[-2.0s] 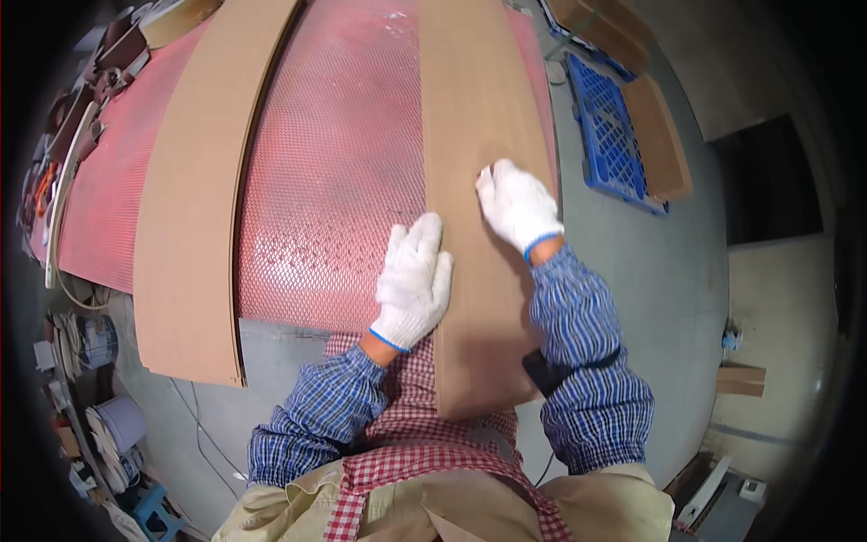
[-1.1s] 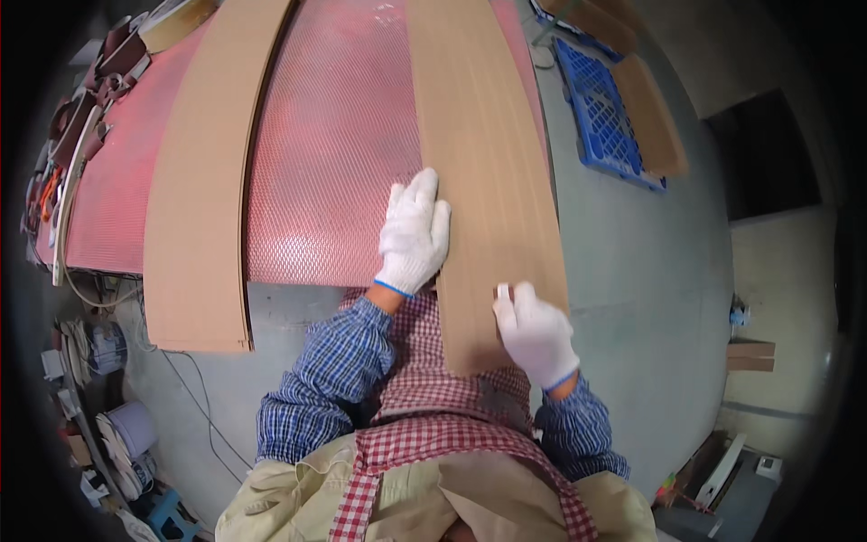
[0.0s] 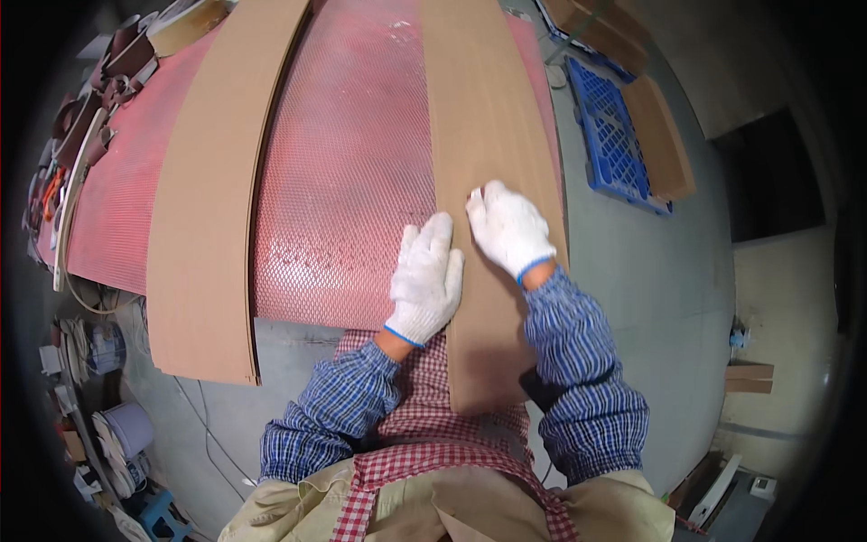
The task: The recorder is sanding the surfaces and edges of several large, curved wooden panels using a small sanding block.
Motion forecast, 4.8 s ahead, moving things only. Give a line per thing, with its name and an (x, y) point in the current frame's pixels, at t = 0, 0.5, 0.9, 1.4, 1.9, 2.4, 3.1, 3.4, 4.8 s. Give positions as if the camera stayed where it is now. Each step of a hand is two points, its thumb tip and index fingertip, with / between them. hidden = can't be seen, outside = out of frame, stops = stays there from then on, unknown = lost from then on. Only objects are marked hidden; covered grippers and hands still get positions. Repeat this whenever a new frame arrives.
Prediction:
small sanding block: (477, 196) (463, 118) (484, 347) (540, 377) (535, 325) (531, 268) (559, 362) (524, 373) (530, 363)
long curved wooden panel: (490, 156) (490, 156) (490, 156) (490, 156) (490, 156) (490, 156) (495, 175) (487, 162) (215, 128)
left hand: (456, 254)/(443, 218) (458, 257)/(445, 220) (449, 249)/(437, 215) (438, 317)/(426, 277) (436, 324)/(423, 282) (436, 321)/(423, 282) (436, 326)/(423, 299) (399, 296)/(399, 286) (144, 261)/(149, 270)
right hand: (476, 199)/(490, 204) (463, 123)/(470, 128) (481, 357)/(496, 360) (541, 384)/(544, 387) (535, 330)/(542, 336) (530, 276)/(539, 279) (559, 365)/(564, 372) (524, 378)/(532, 385) (533, 362)/(538, 365)

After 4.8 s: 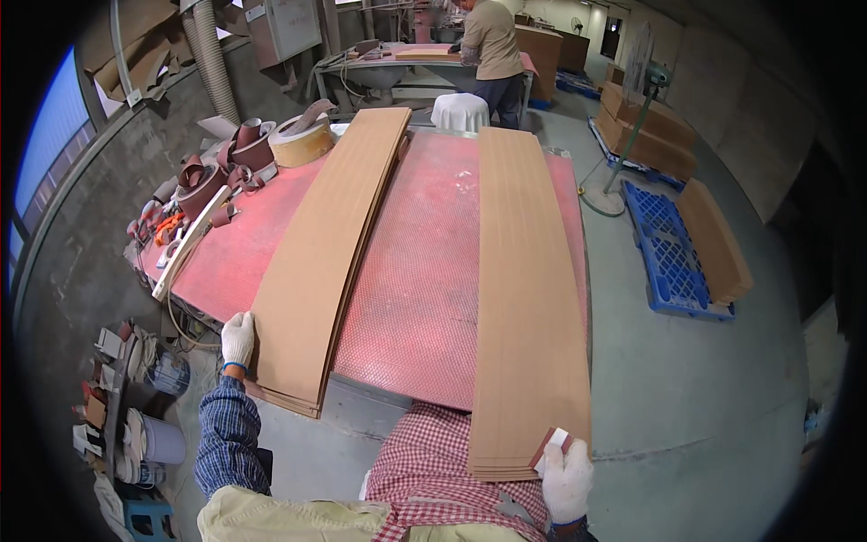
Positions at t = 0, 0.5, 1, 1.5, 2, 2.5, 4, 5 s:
small sanding block: (551, 450) (589, 440) (574, 457) (573, 378) (557, 243) (573, 342) (548, 262) (558, 467)
long curved wooden panel: (325, 237) (327, 256) stops
left hand: (248, 313)/(250, 322) (284, 308)/(271, 283) (483, 371)/(477, 340) (480, 378)/(481, 347) (480, 391)/(482, 360) (481, 378)/(485, 350) (483, 388)/(484, 356) (486, 374)/(484, 344)
right hand: (553, 448)/(560, 453) (592, 437)/(596, 437) (572, 461)/(575, 464) (572, 379)/(582, 386) (555, 241)/(563, 244) (572, 345)/(583, 349) (547, 260)/(556, 265) (556, 471)/(564, 479)

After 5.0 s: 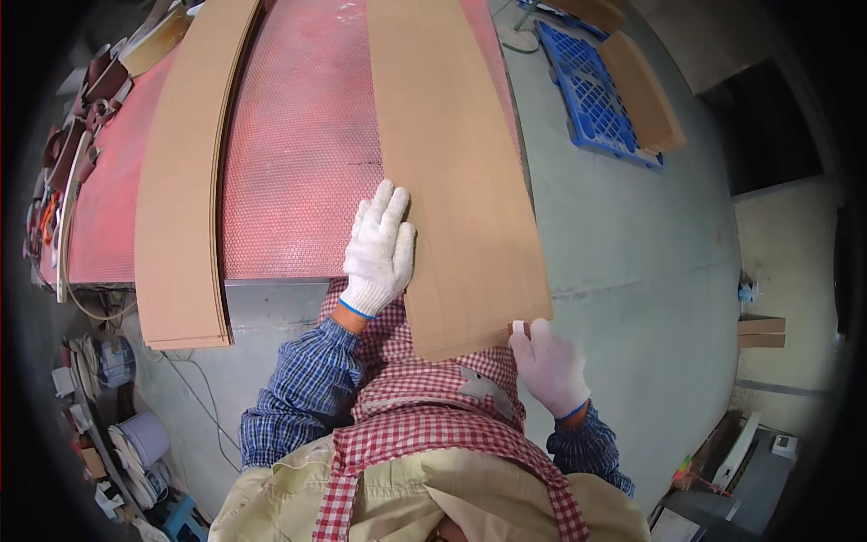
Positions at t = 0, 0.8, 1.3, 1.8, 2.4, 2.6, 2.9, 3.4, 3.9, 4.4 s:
small sanding block: (519, 329) (482, 214) (445, 66) (481, 204) (485, 328) (483, 324) (461, 204) (429, 63) (457, 186) (477, 336)
left hand: (409, 228)/(400, 192) (409, 233)/(402, 196) (417, 246)/(410, 205) (414, 228)/(406, 193) (414, 227)/(404, 192) (411, 228)/(403, 192) (415, 233)/(408, 196) (420, 248)/(412, 207) (417, 235)/(409, 199) unknown
right hand: (519, 335)/(528, 342) (481, 217)/(494, 226) (443, 63)/(455, 67) (482, 208)/(496, 215) (481, 337)/(495, 344) (478, 333)/(490, 338) (462, 208)/(476, 215) (428, 63)/(439, 67) (456, 189)/(471, 191) (475, 346)/(486, 349)

